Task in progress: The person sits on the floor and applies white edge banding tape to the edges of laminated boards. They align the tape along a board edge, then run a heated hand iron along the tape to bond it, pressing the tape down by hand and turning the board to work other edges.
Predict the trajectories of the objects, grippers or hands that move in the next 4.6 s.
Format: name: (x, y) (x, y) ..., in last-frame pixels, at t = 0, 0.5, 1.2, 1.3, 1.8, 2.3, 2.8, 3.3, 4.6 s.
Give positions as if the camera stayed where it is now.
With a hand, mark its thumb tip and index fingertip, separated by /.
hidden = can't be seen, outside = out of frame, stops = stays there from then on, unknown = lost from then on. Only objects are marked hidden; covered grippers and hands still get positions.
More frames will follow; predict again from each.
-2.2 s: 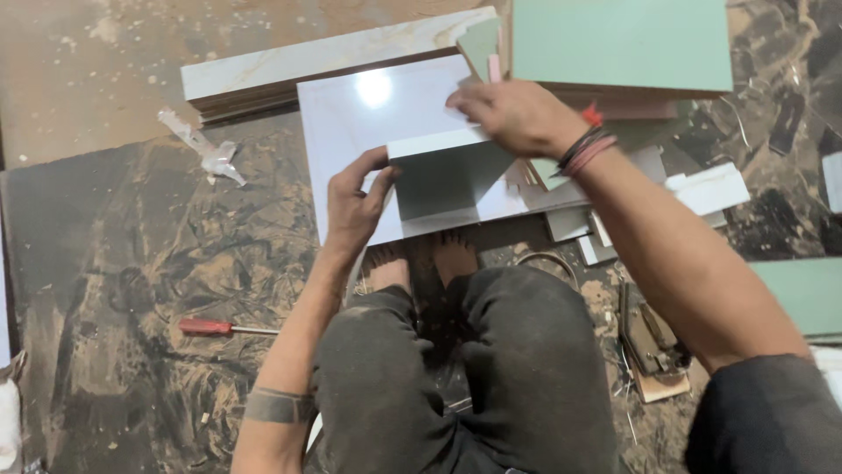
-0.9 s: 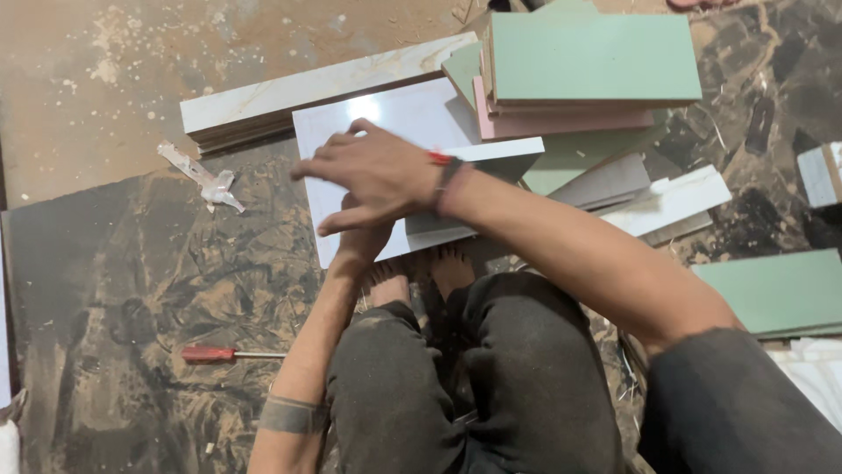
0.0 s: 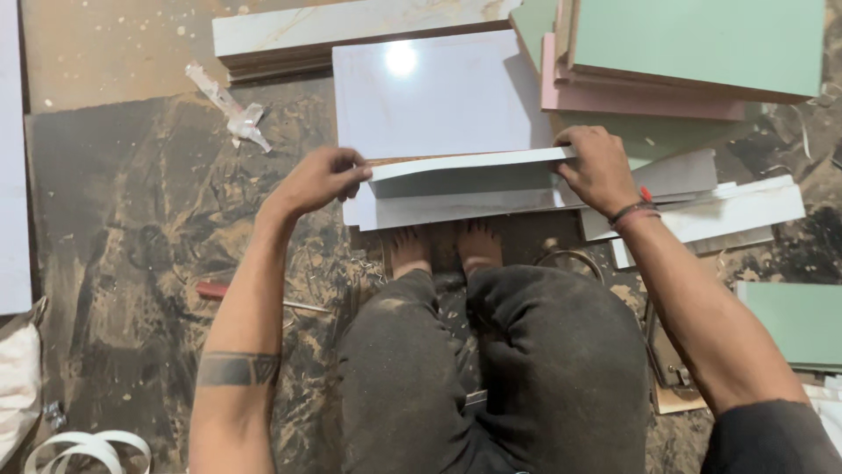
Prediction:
green laminated board: (467, 175) (449, 182) (488, 169) (487, 172) (486, 174) (489, 174) (476, 180) (480, 175) (474, 179)
metal hand iron with black handle: (668, 353) (668, 353) (668, 353) (668, 353) (671, 327) (635, 160) (535, 152) (615, 151) (612, 146)
white edge banding tape: (434, 163) (420, 172) (361, 177) (364, 176) (364, 177) (361, 181) (352, 184) (355, 184) (346, 277)
left hand: (373, 174)/(372, 178) (361, 173)/(359, 172) (460, 175)/(466, 167) (461, 175)/(466, 167) (464, 176)/(469, 167) (463, 179)/(467, 170) (465, 179)/(465, 169) (463, 174)/(463, 169) (395, 191)/(396, 186)
right hand: (548, 165)/(554, 144) (532, 169)/(532, 155) (613, 192)/(628, 169) (675, 244)/(693, 228) (658, 297)/(663, 307) (653, 118)/(650, 144) (542, 112)/(552, 119) (632, 108)/(642, 122) (621, 99)/(637, 103)

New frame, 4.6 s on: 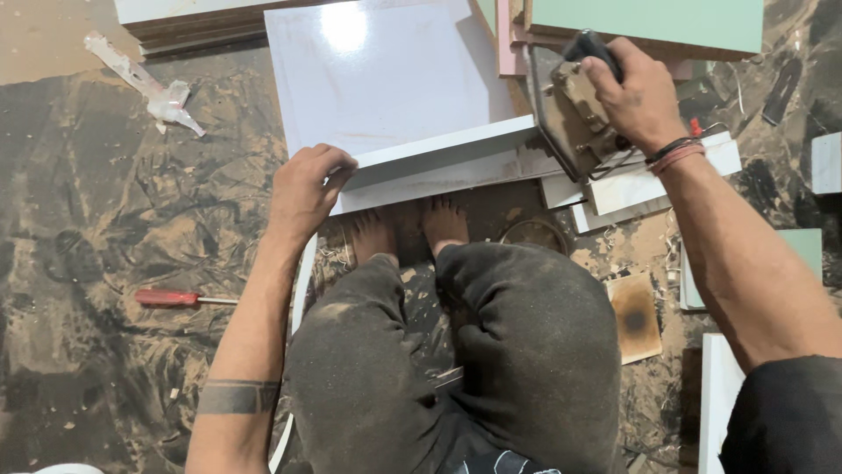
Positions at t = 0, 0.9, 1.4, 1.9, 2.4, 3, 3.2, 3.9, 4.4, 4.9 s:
green laminated board: (434, 154) (480, 142) (427, 156) (491, 141) (465, 147) (466, 147) (468, 145) (461, 148) (461, 147) (424, 161)
metal hand iron with black handle: (579, 112) (377, 159) (557, 112) (399, 156) (337, 170) (340, 169) (342, 170) (345, 168) (347, 166) (487, 133)
white edge banding tape: (305, 270) (342, 165) (343, 165) (346, 164) (243, 283) (247, 268) (247, 265) (252, 263) (224, 313) (315, 268)
left hand: (351, 172)/(351, 167) (328, 173)/(322, 159) (331, 175)/(324, 163) (331, 172)/(326, 160) (331, 164)/(325, 168) (336, 160)/(327, 164) (335, 160)/(325, 165) (322, 159)/(316, 161) (295, 206)/(289, 179) (337, 174)/(331, 159)
right hand: (579, 61)/(594, 65) (372, 117)/(396, 111) (567, 65)/(578, 77) (403, 111)/(420, 112) (345, 124)/(371, 124) (348, 120)/(378, 121) (347, 119)/(375, 119) (345, 121)/(373, 120) (343, 123)/(368, 121) (488, 89)/(504, 83)

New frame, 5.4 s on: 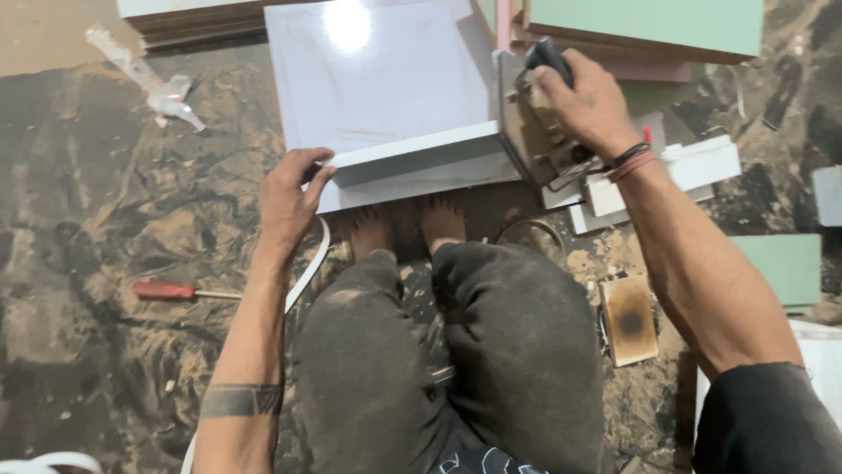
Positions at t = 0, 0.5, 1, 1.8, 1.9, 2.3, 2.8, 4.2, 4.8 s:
green laminated board: (428, 153) (470, 137) (447, 156) (450, 151) (447, 150) (414, 151) (438, 155) (474, 142) (446, 194)
metal hand iron with black handle: (539, 118) (374, 147) (602, 132) (636, 315) stops
left hand: (332, 169)/(327, 153) (328, 172)/(322, 151) (323, 172)/(320, 157) (317, 175)/(315, 159) (320, 174)/(317, 159) (326, 172)/(322, 158) (401, 163)/(409, 112) (357, 186)/(337, 163) (348, 209)/(314, 193)
right hand: (538, 73)/(549, 75) (365, 119)/(380, 97) (607, 111)/(611, 96) (615, 192)/(621, 185) (574, 133)/(575, 125) (394, 125)/(412, 106) (436, 95)/(445, 98) (356, 186)/(351, 138) (541, 157)/(546, 152)

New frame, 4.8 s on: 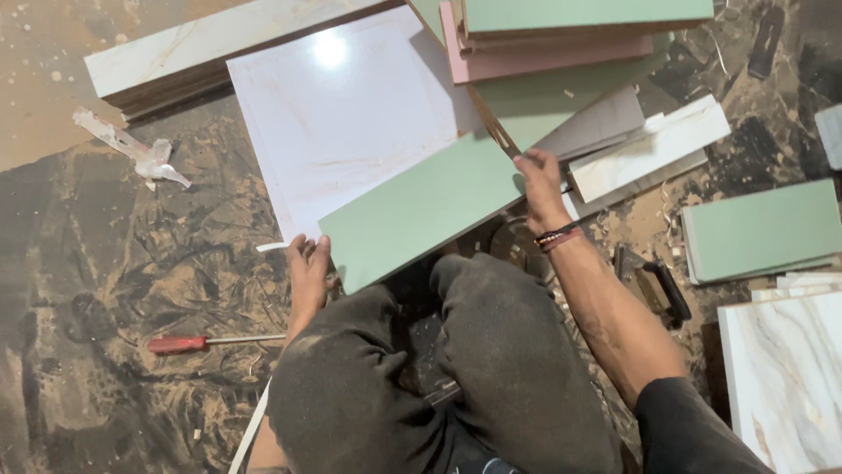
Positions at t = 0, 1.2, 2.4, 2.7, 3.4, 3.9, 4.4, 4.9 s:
green laminated board: (421, 211) (781, 250) (762, 246) stops
green laminated board: (588, 15) (588, 15) (588, 15) (542, 27) (354, 80) (381, 138) (387, 144) (379, 136)
white edge banding tape: (254, 421) (254, 421) (254, 421) (249, 395) (282, 292) (295, 130) (374, 88) (343, 100)
left hand: (333, 240)/(301, 229) (347, 226)/(357, 211) (366, 257)/(361, 237) (301, 282)/(291, 261) (259, 254)/(265, 250) (298, 155)/(285, 125) (363, 114)/(348, 86) (314, 122)/(304, 104)
right hand: (516, 155)/(522, 148) (721, 289)/(717, 283) (589, 121)/(607, 91) unknown

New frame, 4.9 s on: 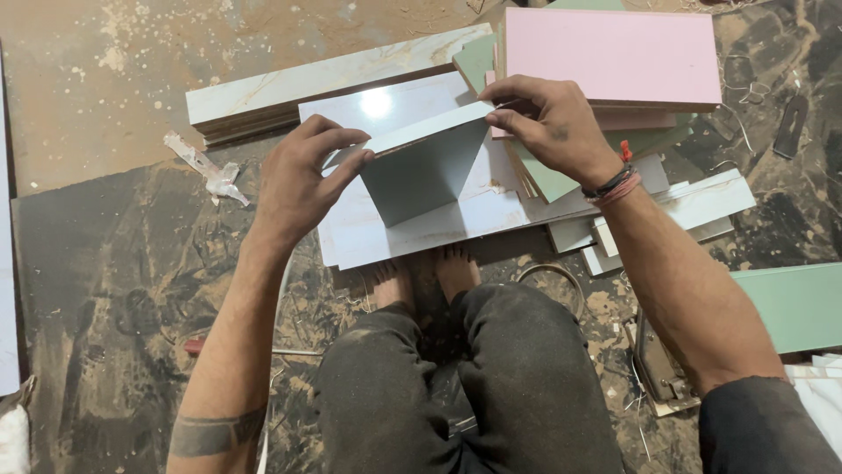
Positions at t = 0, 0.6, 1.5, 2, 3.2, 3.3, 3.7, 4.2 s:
green laminated board: (424, 169) (445, 165) (447, 168) (434, 173) (379, 191) (385, 181) (375, 191) (359, 207)
metal hand iron with black handle: (654, 362) (654, 362) (667, 359) (591, 209) (427, 131) (463, 121) (403, 142) (338, 165)
white edge banding tape: (401, 136) (465, 113) (307, 214) (298, 219) (358, 148) (360, 146) (304, 288) outside
left hand: (370, 155)/(363, 140) (439, 135)/(439, 122) (438, 137)/(432, 133) (434, 135)/(416, 140) (344, 165)/(336, 155) (345, 164)/(337, 153) (343, 162)/(333, 156) (325, 152)/(331, 166)
right hand: (496, 114)/(486, 99) (493, 115)/(486, 95) (649, 304)/(660, 302) (626, 140)/(615, 154) (386, 29)/(419, 29) (421, 10)/(451, 15) (367, 28)/(395, 29) (308, 40)/(333, 44)

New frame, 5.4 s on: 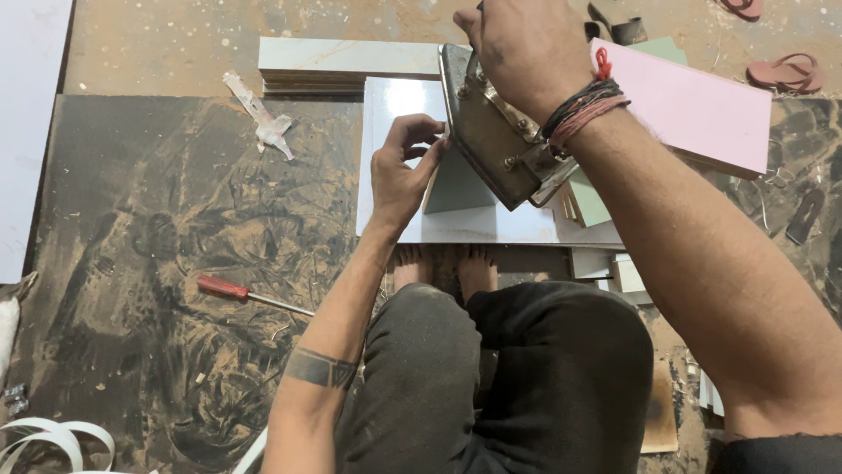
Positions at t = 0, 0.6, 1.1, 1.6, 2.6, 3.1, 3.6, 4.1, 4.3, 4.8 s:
green laminated board: (460, 182) (498, 160) (509, 157) (509, 159) (506, 162) (515, 153) (510, 160) stops
metal hand iron with black handle: (500, 125) (623, 118) (670, 318) (707, 387) (674, 384) stops
white edge banding tape: (253, 450) (350, 317) (412, 231) (412, 231) hidden hidden hidden hidden hidden hidden
left hand: (446, 140)/(436, 122) (452, 146)/(456, 124) (450, 148)/(444, 137) (446, 144)/(439, 135) (460, 151)/(461, 124) (447, 163)/(448, 150) (468, 151)/(467, 128) stops
right hand: (458, 15)/(495, 34) (588, 14)/(613, 29) (645, 264)/(653, 268) (657, 308)/(667, 303) (549, 71)/(549, 76) (375, 129)/(383, 87) (575, 64)/(543, 84) (614, 121)/(597, 135) (608, 125)/(599, 137) (607, 124)/(614, 133)

